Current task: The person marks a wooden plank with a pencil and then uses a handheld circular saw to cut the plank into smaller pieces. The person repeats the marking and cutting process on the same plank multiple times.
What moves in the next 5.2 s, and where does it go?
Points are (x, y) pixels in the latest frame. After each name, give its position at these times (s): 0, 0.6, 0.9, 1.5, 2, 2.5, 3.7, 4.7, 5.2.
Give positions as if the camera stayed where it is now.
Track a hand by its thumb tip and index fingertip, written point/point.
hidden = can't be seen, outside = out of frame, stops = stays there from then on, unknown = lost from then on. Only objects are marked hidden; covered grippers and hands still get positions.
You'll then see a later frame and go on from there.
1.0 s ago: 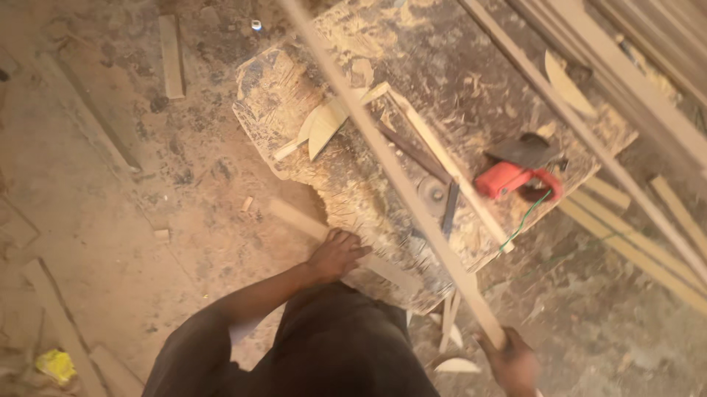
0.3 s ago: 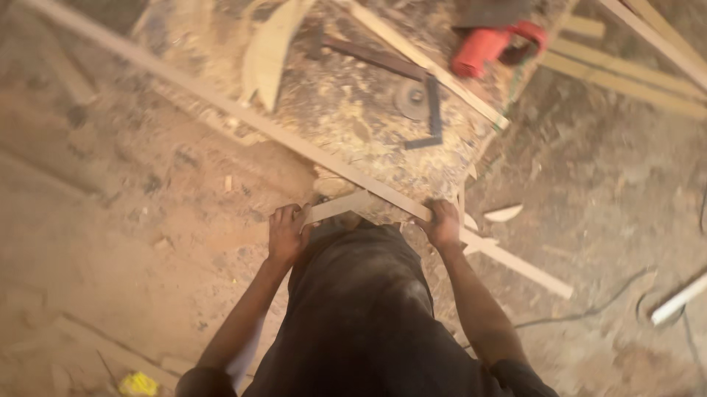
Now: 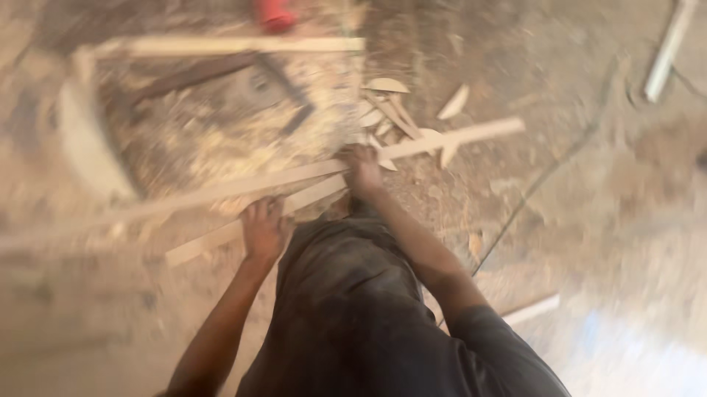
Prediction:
long wooden plank: (237, 187) (298, 174) (308, 171) (301, 169) (252, 175) (239, 178) (258, 173) (202, 184) (206, 185)
short wooden strip: (256, 222) (434, 142) (438, 139) (440, 136) (375, 142) (372, 141) (378, 138) stops
left hand: (289, 216)/(279, 197) (397, 161)/(403, 133) (394, 161)/(398, 136) (397, 149)/(401, 134) (329, 155)/(330, 143) (325, 161)/(329, 144) (343, 158)/(343, 134) (350, 146)/(351, 124) (355, 145)/(354, 126)
right hand: (338, 170)/(332, 148) (474, 124)/(484, 120) (502, 115)/(518, 107) (503, 108)/(513, 104) (436, 115)/(441, 110) (435, 114)/(441, 109) (432, 117)/(441, 110) (439, 104)/(439, 105) (439, 103)/(443, 102)

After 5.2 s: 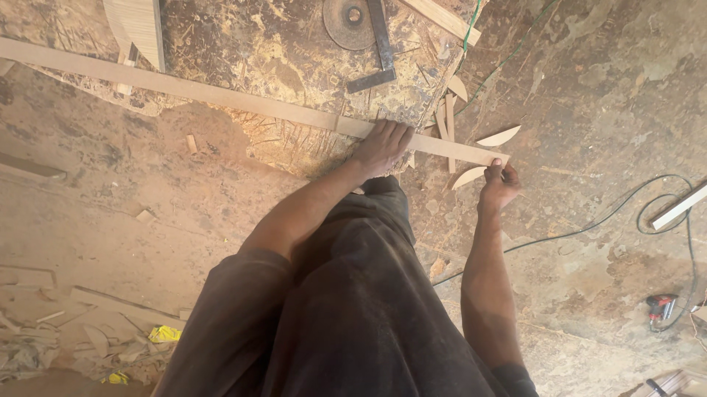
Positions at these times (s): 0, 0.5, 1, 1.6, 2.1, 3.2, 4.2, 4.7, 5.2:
long wooden plank: (232, 99) (227, 98) (234, 98) (251, 96) (263, 98) (249, 94) (278, 112) stops
short wooden strip: (424, 143) (424, 142) (425, 142) (431, 136) (434, 139) (360, 119) (368, 134) stops
green pencil: hidden hidden hidden (392, 102) (339, 89) (463, 140) (511, 182) (447, 156) (448, 156)
left hand: (399, 143)/(408, 125) (395, 144)/(409, 126) (402, 145)/(412, 123) (412, 137)/(418, 114) (406, 140)/(411, 117) (384, 134)/(397, 116) (316, 131)/(329, 113) (306, 131)/(318, 111) (317, 132)/(330, 114)

